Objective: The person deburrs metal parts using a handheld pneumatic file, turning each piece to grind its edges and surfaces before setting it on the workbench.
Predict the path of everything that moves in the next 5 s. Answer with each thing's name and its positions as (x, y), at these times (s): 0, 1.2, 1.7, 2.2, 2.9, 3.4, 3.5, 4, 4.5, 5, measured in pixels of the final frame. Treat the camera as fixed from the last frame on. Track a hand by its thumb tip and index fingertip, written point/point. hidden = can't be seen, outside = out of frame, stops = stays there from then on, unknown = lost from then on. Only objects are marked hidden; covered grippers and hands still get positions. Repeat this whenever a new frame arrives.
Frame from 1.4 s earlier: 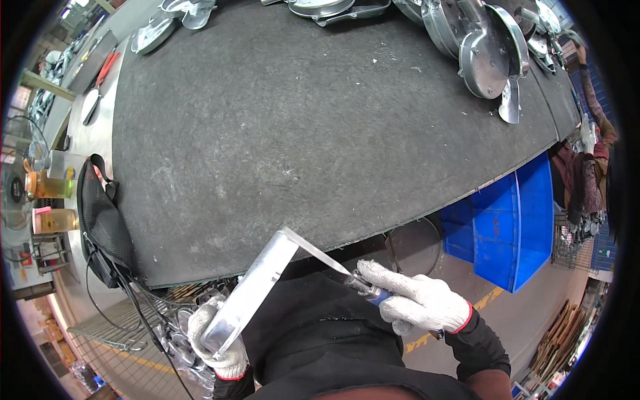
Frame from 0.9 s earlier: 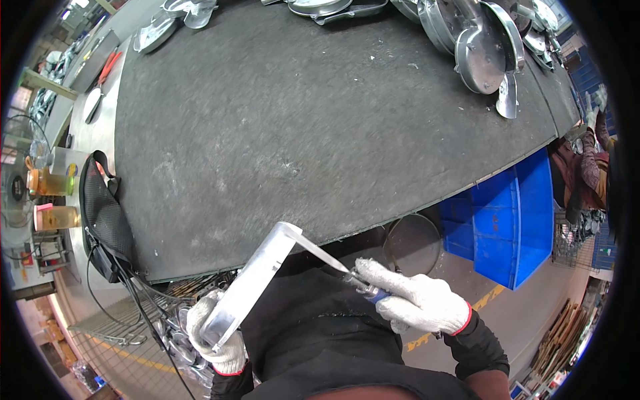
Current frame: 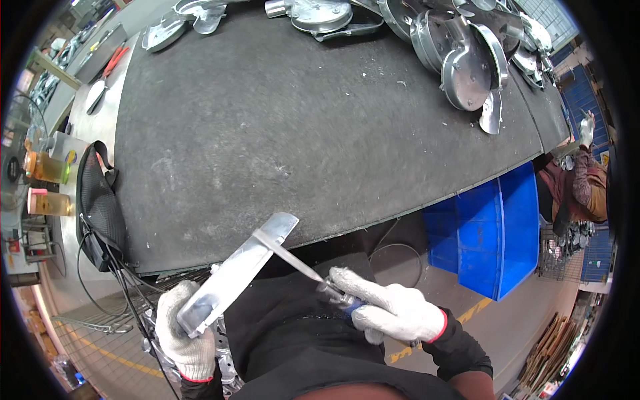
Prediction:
blue pneumatic file: (337, 295) (354, 299) (320, 305) (323, 295) (332, 316) (353, 306) (352, 304) (388, 255) (395, 278) (420, 252)
cast aluminum housing half: (240, 273) (236, 259) (243, 231) (224, 222) (235, 218) (245, 205) (247, 205) (253, 202) (247, 201) (314, 181)
left hand: (199, 306)/(185, 290) (195, 290)/(181, 270) (191, 271)/(186, 228) (182, 269)/(174, 229) (189, 265)/(180, 214) (194, 250)/(197, 182) (205, 244)/(195, 184) (203, 238)/(207, 182) (209, 234)/(197, 182) (282, 208)/(267, 158)
right hand: (353, 316)/(339, 270) (371, 315)/(351, 268) (344, 343)/(323, 281) (345, 340)/(329, 279) (354, 343)/(327, 275) (371, 325)/(349, 264) (370, 331)/(352, 263) (399, 303)/(395, 240) (395, 319)/(410, 240) (414, 296)/(432, 217)

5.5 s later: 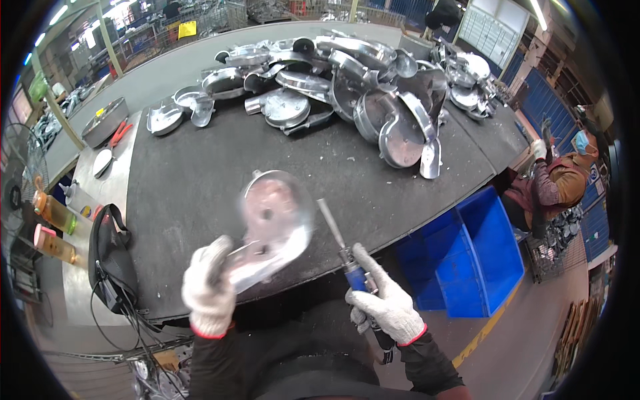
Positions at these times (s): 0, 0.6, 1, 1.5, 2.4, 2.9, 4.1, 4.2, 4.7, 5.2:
blue pneumatic file: (355, 273) (322, 297) (316, 314) (317, 320) (363, 269) (339, 309) (508, 278) (506, 285) (491, 285) (501, 266)
cast aluminum housing half: (272, 225) (231, 276) (224, 282) (230, 284) (249, 263) (245, 269) (256, 245) (255, 240) (262, 230) (276, 231)
left hand: (216, 267)/(227, 244) (199, 311)/(200, 295) (194, 316)/(190, 303) (201, 320)/(195, 306) (199, 298)/(219, 276) (204, 305)/(212, 283) (215, 250)/(216, 243) (207, 247)/(207, 235) (211, 227)/(217, 213) (230, 224)/(235, 216)
right hand: (354, 297)/(362, 252) (337, 322)/(325, 278) (344, 330)/(315, 297) (351, 306)/(297, 311) (361, 296)/(365, 244) (353, 318)/(337, 285) (484, 291)/(529, 272) (481, 291)/(524, 276) (469, 289)/(512, 278) (485, 277)/(520, 263)

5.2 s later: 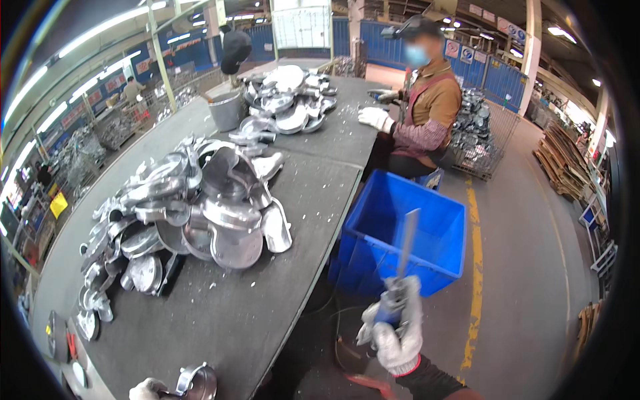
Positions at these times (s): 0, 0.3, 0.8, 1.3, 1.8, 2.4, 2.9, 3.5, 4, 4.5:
blue pneumatic file: (392, 301) (309, 339) (290, 381) (292, 372) (292, 373) (295, 358) outside outside outside outside
cast aluminum housing half: (196, 383) (195, 391) (203, 399) outside outside outside outside outside outside outside
left hand: (166, 397)/(165, 390) outside outside outside outside outside outside outside outside outside
right hand: (378, 325)/(417, 276) (311, 359)/(311, 318) (294, 392)/(283, 365) (296, 385)/(288, 356) (297, 386)/(288, 358) (305, 382)/(297, 326) outside outside outside outside

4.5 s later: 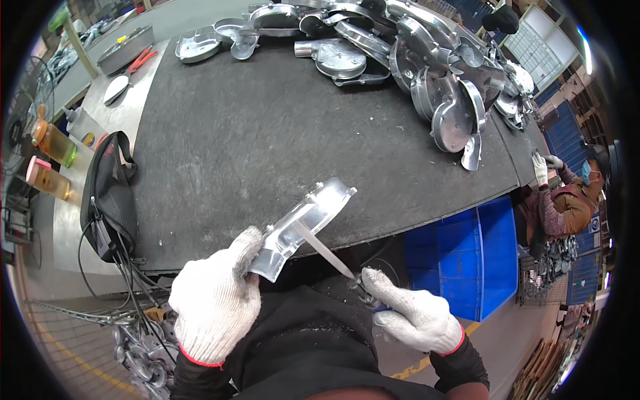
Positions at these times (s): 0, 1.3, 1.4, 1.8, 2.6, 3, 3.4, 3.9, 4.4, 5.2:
blue pneumatic file: (368, 294) (357, 296) (364, 290) (352, 300) (332, 330) (318, 343) (313, 353) (319, 346) (334, 334) (347, 311)
cast aluminum housing half: (303, 226) (294, 228) (292, 229) (292, 235) (289, 242) (289, 241) (286, 242) (291, 242) (291, 240) (292, 235)
left hand: (244, 273)/(249, 242) (237, 277)/(242, 242) (236, 277)/(240, 241) (242, 271)/(237, 247) (240, 279)/(231, 255) (248, 278)/(235, 255) (246, 280)/(233, 256) (239, 282)/(235, 257) (239, 283)/(237, 258) (236, 282)/(240, 252)
right hand: (375, 320)/(366, 270) (359, 326)/(342, 300) (364, 319)/(350, 292) (363, 334)/(352, 294) (348, 342)/(324, 312) (333, 363)/(310, 326) (330, 367)/(306, 331) (333, 365)/(311, 328) (345, 348)/(327, 311) (364, 337)/(351, 302)

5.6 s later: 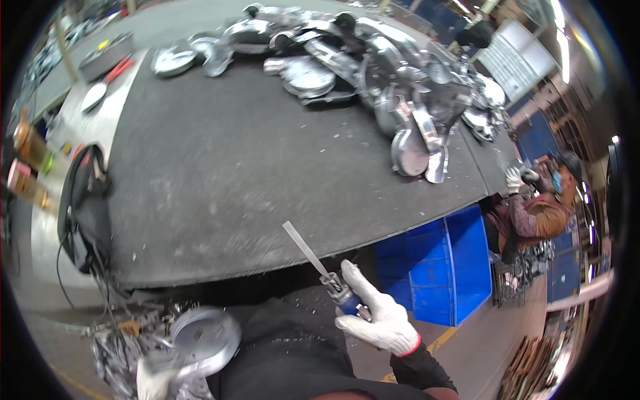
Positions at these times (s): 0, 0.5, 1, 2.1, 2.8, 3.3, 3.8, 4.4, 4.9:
blue pneumatic file: (342, 295) (387, 249) (395, 292) (363, 296) (349, 332) (347, 330) (347, 301) (375, 291) (360, 288)
cast aluminum housing half: (428, 132) (428, 132) (428, 132) (266, 236) (263, 237) (261, 236) (248, 240) (250, 242) (243, 239)
left hand: (172, 370)/(173, 360) (251, 295)/(249, 287) (396, 146)/(387, 144) (242, 287)/(222, 254) (253, 293)/(224, 264) (257, 288)/(227, 262) (246, 294)/(228, 265) (259, 276)/(247, 263) (264, 284)/(243, 265)
right hand: (336, 325)/(348, 264) (375, 271)/(398, 238) (383, 311)/(411, 278) (362, 320)/(371, 278) (352, 347)/(348, 319) (353, 344)/(350, 315) (366, 325)/(349, 292) (379, 301)/(372, 272) (361, 308)/(367, 264)

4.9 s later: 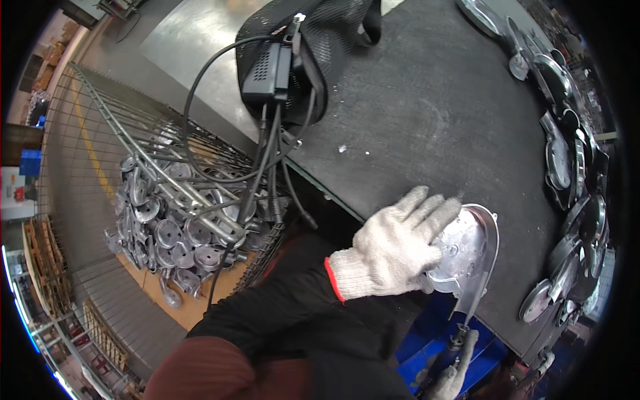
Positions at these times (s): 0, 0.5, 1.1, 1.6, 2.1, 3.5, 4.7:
blue pneumatic file: (454, 348) (425, 345) (439, 334) (435, 334) (432, 341) (454, 322) (441, 327)
cast aluminum housing half: (462, 250) (448, 248) (447, 250) (448, 251) (449, 253) (454, 253) (463, 249)
left hand: (419, 287)/(424, 258) (407, 284)/(412, 250) (407, 290)/(411, 253) (406, 292)/(413, 253) (398, 282)/(418, 249) (402, 273)/(433, 241) (417, 262)/(460, 211)
right hand: (451, 367)/(468, 333) (418, 364)/(443, 339) (432, 351)/(452, 322) (430, 353)/(449, 327) (427, 359)/(443, 329) (447, 340)/(469, 303) (436, 350)/(451, 315)

